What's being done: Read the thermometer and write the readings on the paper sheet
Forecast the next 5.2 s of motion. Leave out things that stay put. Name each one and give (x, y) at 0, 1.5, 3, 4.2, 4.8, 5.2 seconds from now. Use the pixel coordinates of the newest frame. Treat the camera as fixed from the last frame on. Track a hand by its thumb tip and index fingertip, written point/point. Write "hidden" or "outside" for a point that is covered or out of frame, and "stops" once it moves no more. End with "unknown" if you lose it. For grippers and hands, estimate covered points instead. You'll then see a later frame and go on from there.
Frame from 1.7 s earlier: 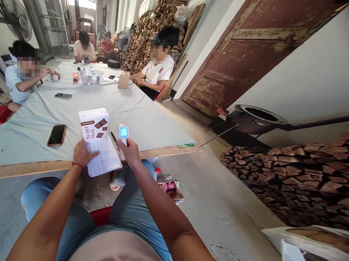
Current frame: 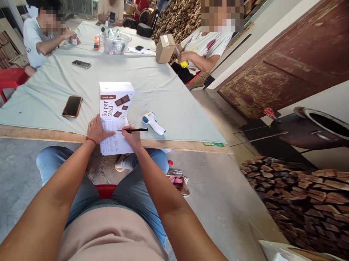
white and blue infrared thermometer: (153, 123) (153, 123) (153, 123) (149, 122) (126, 109) (123, 109)
right hand: (122, 130)/(123, 131) (122, 131)/(123, 133) (123, 131)/(125, 133) (147, 128)/(150, 124) (117, 114)/(118, 117) (115, 112)/(116, 115)

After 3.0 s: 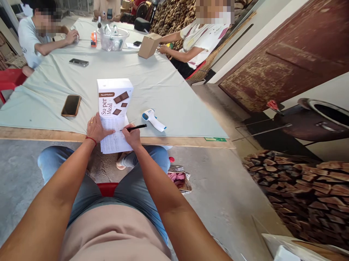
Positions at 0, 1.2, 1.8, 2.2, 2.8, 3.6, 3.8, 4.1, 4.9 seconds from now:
white and blue infrared thermometer: (153, 120) (149, 119) (124, 106) (122, 106) (123, 105) (157, 115) (153, 116) (153, 115) (153, 119)
right hand: (123, 129)/(124, 130) (147, 125)/(150, 121) (116, 112)/(117, 115) (114, 110)/(115, 112) (115, 111)/(117, 113) (150, 119)/(151, 123) (150, 120)/(152, 119) (141, 119)/(139, 115) (122, 128)/(122, 128)

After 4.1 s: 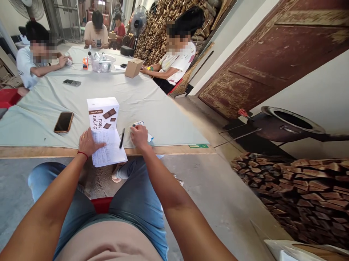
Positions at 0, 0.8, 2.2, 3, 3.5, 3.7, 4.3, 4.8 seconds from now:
right hand: (132, 133)/(130, 129) (114, 142)/(114, 142) (113, 145)/(114, 146) (114, 145)/(114, 146) (115, 145)/(115, 146) (115, 144)/(115, 146) (116, 143)/(116, 144) (130, 135)/(124, 129)

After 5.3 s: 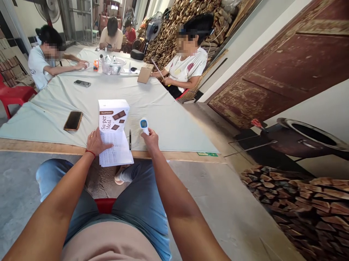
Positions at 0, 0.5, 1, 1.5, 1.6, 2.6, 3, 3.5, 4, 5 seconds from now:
white and blue infrared thermometer: (145, 127) (125, 128) (122, 121) (121, 121) (121, 121) (147, 128) (143, 131) (146, 136) stops
right hand: (141, 133)/(143, 130) (117, 131)/(119, 134) (114, 125)/(115, 128) (114, 125)/(115, 127) (114, 125)/(115, 127) (141, 133)/(142, 136) (138, 134)/(140, 131) (130, 139)/(129, 133) (122, 142)/(122, 143) (120, 146)/(122, 148)

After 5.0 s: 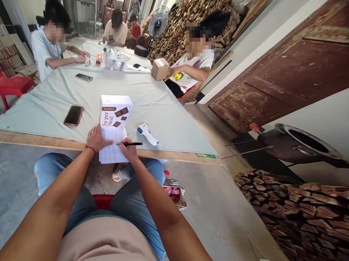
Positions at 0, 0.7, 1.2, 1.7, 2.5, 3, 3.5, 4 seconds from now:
black pen: (130, 144) (130, 144) (131, 143) (132, 143) (132, 141) (128, 136) stops
white and blue infrared thermometer: (147, 134) (147, 134) (147, 134) (147, 134) (147, 134) (144, 130) (143, 128) (123, 124)
white Super Meal box: (116, 112) (116, 112) (116, 112) (116, 112) (116, 112) (116, 112) (115, 105) (108, 101)
left hand: (111, 142)/(101, 124) (111, 142)/(101, 124) (111, 142)/(101, 124) (112, 142)/(101, 124) (111, 142)/(100, 124) (106, 138)/(98, 124) (108, 126)/(105, 114) (103, 117)/(99, 115)
right hand: (120, 143)/(122, 145) (121, 143)/(123, 145) (122, 143)/(124, 145) (123, 142)/(124, 145) (128, 136)/(125, 132) (142, 134)/(146, 127) (141, 134)/(142, 131) (121, 127)/(119, 134)

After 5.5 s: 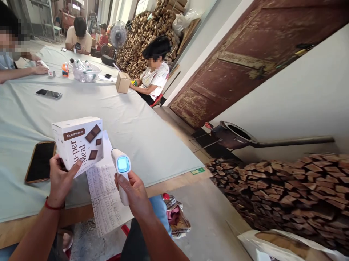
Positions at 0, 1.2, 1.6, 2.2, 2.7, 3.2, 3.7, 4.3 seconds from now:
black pen: (126, 176) (126, 176) (126, 176) (126, 176) (126, 176) (137, 177) (146, 200) (139, 198)
white and blue infrared thermometer: (123, 171) (146, 160) (146, 162) (148, 163) (139, 158) (145, 164) stops
white Super Meal box: (80, 146) hidden (79, 134) (80, 133) (84, 134) (90, 136) stops
right hand: (118, 176)/(116, 179) (142, 163)/(140, 162) (144, 165)/(140, 163) (144, 165)/(138, 165) (135, 165)/(138, 158) (135, 175)/(130, 168) (132, 194)/(126, 191) (122, 198)/(122, 200)

